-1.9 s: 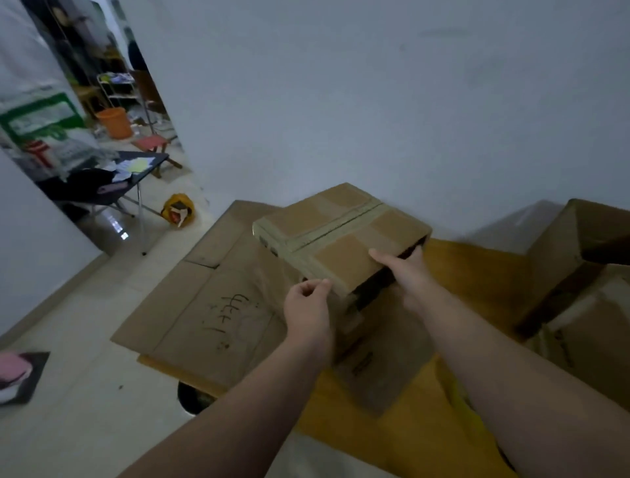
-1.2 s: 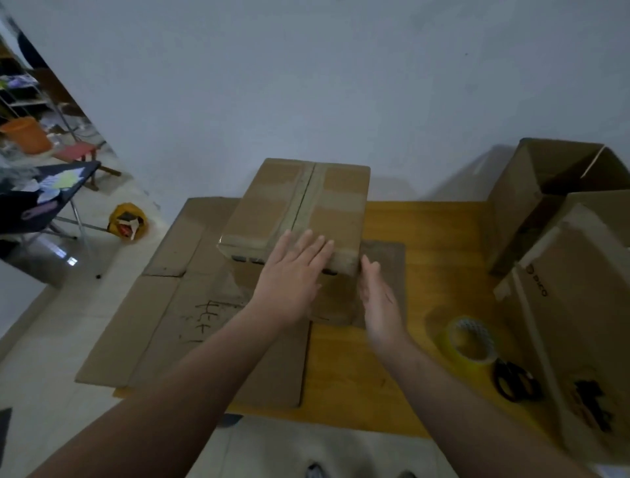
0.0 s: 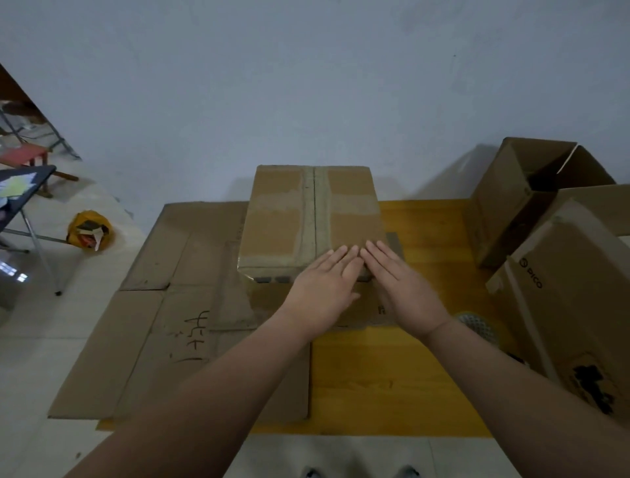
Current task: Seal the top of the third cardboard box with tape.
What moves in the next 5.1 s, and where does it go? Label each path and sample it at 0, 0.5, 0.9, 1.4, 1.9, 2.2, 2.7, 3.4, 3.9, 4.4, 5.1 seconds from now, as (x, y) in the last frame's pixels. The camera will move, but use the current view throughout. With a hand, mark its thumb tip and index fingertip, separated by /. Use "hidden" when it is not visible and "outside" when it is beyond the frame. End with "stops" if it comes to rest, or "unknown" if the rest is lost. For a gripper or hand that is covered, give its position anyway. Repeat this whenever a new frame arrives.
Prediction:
taped cardboard box: (311, 239) (308, 247) (313, 243) (310, 240) (312, 237) (313, 237) (318, 237) (299, 247) (275, 278) (273, 288) (287, 264)
left hand: (362, 280)/(363, 240) (267, 273)/(267, 258) (258, 265)/(263, 232) (259, 266)/(257, 232) (331, 242)/(322, 219) (339, 258)/(322, 225) (359, 268)/(352, 228) (284, 300)/(273, 266) (240, 279)/(232, 240) (233, 311)/(208, 266) (324, 339)/(329, 297)
right hand: (383, 287)/(362, 249) (345, 263)/(352, 242) (270, 252)/(277, 224) (286, 264)/(300, 238) (346, 250)/(342, 231) (349, 279)/(347, 254) (375, 240)/(362, 223) (361, 242)/(395, 262) (342, 264)/(371, 257) (320, 281)/(362, 277) (346, 260)/(359, 233)

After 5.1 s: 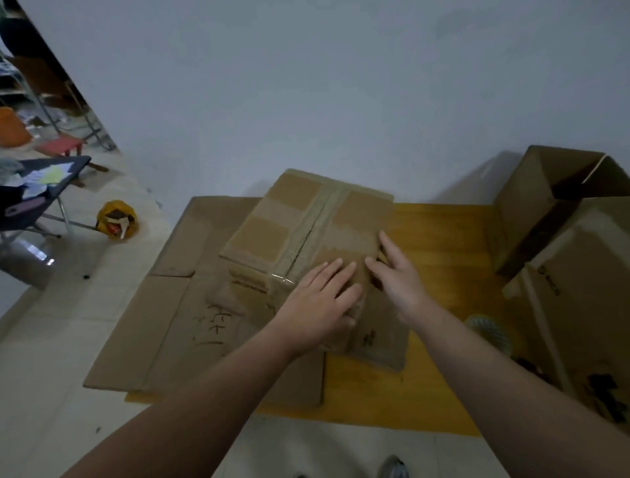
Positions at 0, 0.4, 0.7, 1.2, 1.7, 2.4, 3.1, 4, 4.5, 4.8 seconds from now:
taped cardboard box: (310, 256) (339, 244) stops
yellowish roll of clear tape: (487, 336) (475, 335) (471, 333) (452, 220) (355, 235) (334, 233) (374, 251) (356, 262) (361, 263) (362, 264)
left hand: (342, 329)/(348, 290) (418, 277)/(416, 254) (417, 283)/(412, 250) (461, 222)/(422, 201) (357, 257)/(338, 236) (302, 207)/(302, 222) (243, 263)/(247, 270) (278, 277)/(281, 292) (259, 257)/(278, 247) (277, 296)/(271, 276)
right hand: (366, 256)/(379, 231) (460, 339)/(468, 334) (477, 340)/(466, 338) (478, 269)/(459, 248) (389, 257)/(395, 221) (325, 248)/(334, 206) (341, 217)/(356, 221) (328, 227)/(338, 233) (332, 227)/(336, 232) (333, 227)/(341, 232)

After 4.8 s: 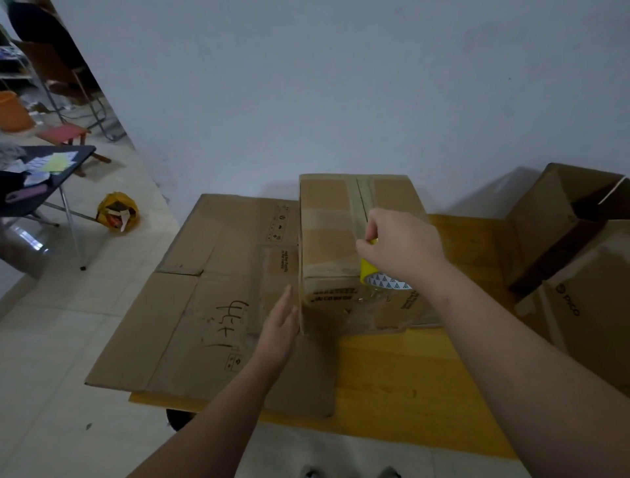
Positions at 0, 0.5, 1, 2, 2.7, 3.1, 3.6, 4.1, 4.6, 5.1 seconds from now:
taped cardboard box: (360, 248) (360, 248) (360, 248) (366, 250) (368, 250) (371, 249) (372, 249) (373, 246) (372, 251) (393, 251)
yellowish roll of clear tape: (384, 273) (385, 271) (388, 265) (462, 269) (472, 266) (513, 238) (503, 285) (500, 293) (488, 309) (423, 342)
left hand: (297, 301)/(290, 281) (315, 295)/(323, 242) (318, 281)/(324, 260) (316, 282)/(319, 254) (395, 288)/(377, 245) (390, 287)/(376, 243) (391, 285)/(380, 247) (450, 294)/(443, 251) (349, 303)/(364, 268) (323, 252)/(337, 232)
right hand: (363, 235)/(372, 240) (359, 233)/(368, 237) (363, 219)/(376, 233) (430, 235)/(461, 248) (468, 234)/(482, 258) (456, 203)/(513, 210) (449, 264)/(499, 260) (444, 266)/(491, 273) (449, 277)/(449, 289) (425, 300)/(413, 302)

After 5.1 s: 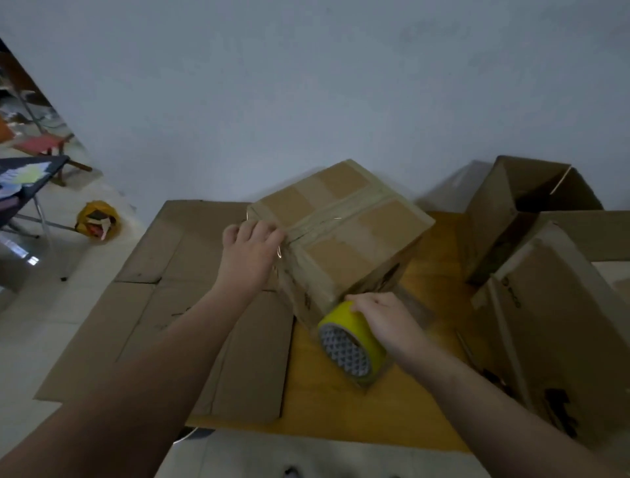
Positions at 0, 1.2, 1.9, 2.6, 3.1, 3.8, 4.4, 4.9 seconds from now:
taped cardboard box: (340, 251) (357, 252) (358, 250) (357, 249) (363, 255) stops
yellowish roll of clear tape: (351, 343) (332, 346) (324, 350) (333, 347) (336, 345) (334, 348) (332, 360) (337, 359)
black-handled scissors: (482, 372) (482, 372) (482, 372) (482, 372) (482, 372) (466, 403) (426, 360) (385, 328)
left hand: (261, 256)/(274, 236) (320, 318)/(313, 318) (317, 328)/(303, 322) (329, 323)/(307, 316) (341, 340)/(318, 339) (329, 341)/(312, 343) (318, 329)/(314, 327) (313, 326)/(320, 331)
right hand: (351, 301)/(347, 303) (313, 296)/(298, 265) (316, 313)/(306, 269) (313, 278)/(301, 257) (455, 365)/(448, 349) (451, 404)/(449, 379) (394, 364)/(381, 338) (372, 331)/(351, 314)

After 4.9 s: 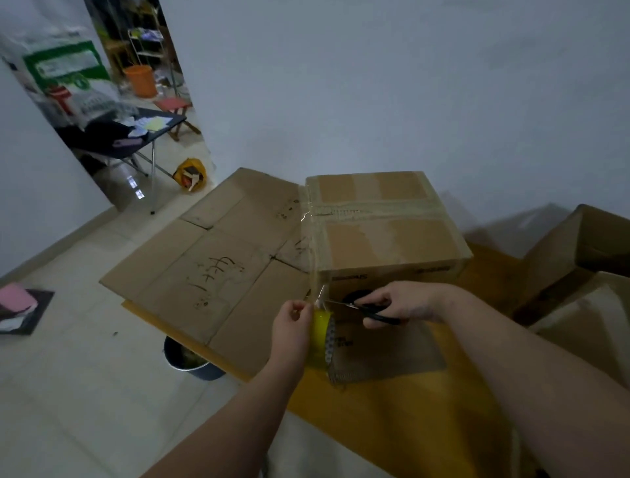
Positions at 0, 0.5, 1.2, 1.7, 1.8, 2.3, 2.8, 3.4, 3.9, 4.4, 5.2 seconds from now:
taped cardboard box: (382, 256) (382, 256) (382, 256) (382, 256) (382, 256) (382, 256) (382, 256) (382, 256) (382, 256) (382, 256) (378, 240)
yellowish roll of clear tape: (320, 337) (317, 335) (306, 342) (311, 369) (326, 376) (364, 398) (368, 391) (370, 385) (371, 359) (411, 402) (411, 408)
black-handled scissors: (356, 307) (348, 302) (343, 313) (375, 353) (407, 380) (465, 404) stops
left hand: (310, 300)/(313, 306) (308, 297)/(311, 300) (302, 303)/(301, 308) (310, 332)/(311, 339) (325, 339)/(327, 346) (370, 361)/(370, 369) (376, 372)/(376, 354) (379, 361)/(379, 356) (388, 361)/(391, 355) (395, 400)/(403, 400) (323, 202)/(333, 196)
right hand: (359, 322)/(349, 304) (353, 315)/(345, 303) (339, 323)/(338, 312) (365, 371)/(379, 353) (389, 384)/(411, 374) (469, 440)/(467, 435) (380, 361)/(382, 365) (385, 356)/(376, 348) (397, 363)/(408, 375) (448, 366)/(450, 350) (390, 234)/(440, 261)

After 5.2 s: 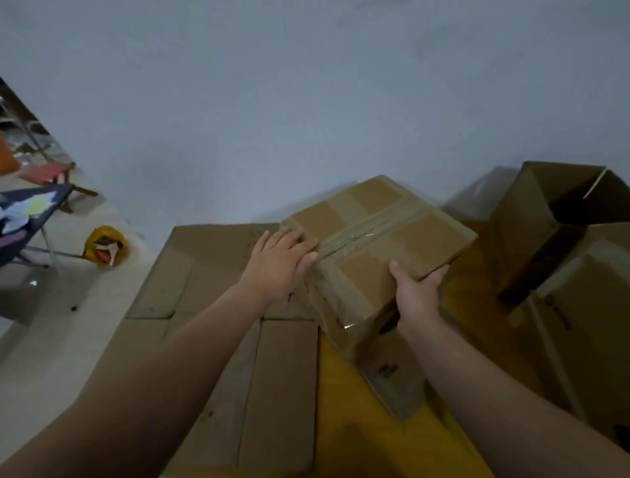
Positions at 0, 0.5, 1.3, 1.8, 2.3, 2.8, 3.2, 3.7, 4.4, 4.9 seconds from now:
taped cardboard box: (379, 266) (367, 263) (323, 281) (317, 279) (315, 277) (315, 276) (318, 282) (316, 276) stops
left hand: (313, 252)/(315, 238) (308, 224)/(309, 211) (310, 331)/(289, 281) (353, 326)/(339, 277) (345, 322)/(339, 274) (350, 341)/(344, 291) (276, 355)/(270, 307) (281, 323)/(274, 280) (282, 337)/(268, 271) (328, 298)/(321, 287)
right hand: (396, 259)/(449, 266) (422, 256)/(446, 256) (412, 259)/(390, 257) (402, 316)/(395, 278) (384, 298)/(372, 264) (378, 319)/(361, 285) (361, 329)/(361, 284) (281, 303)/(292, 268) (279, 324)/(286, 277) (341, 294)/(354, 281)

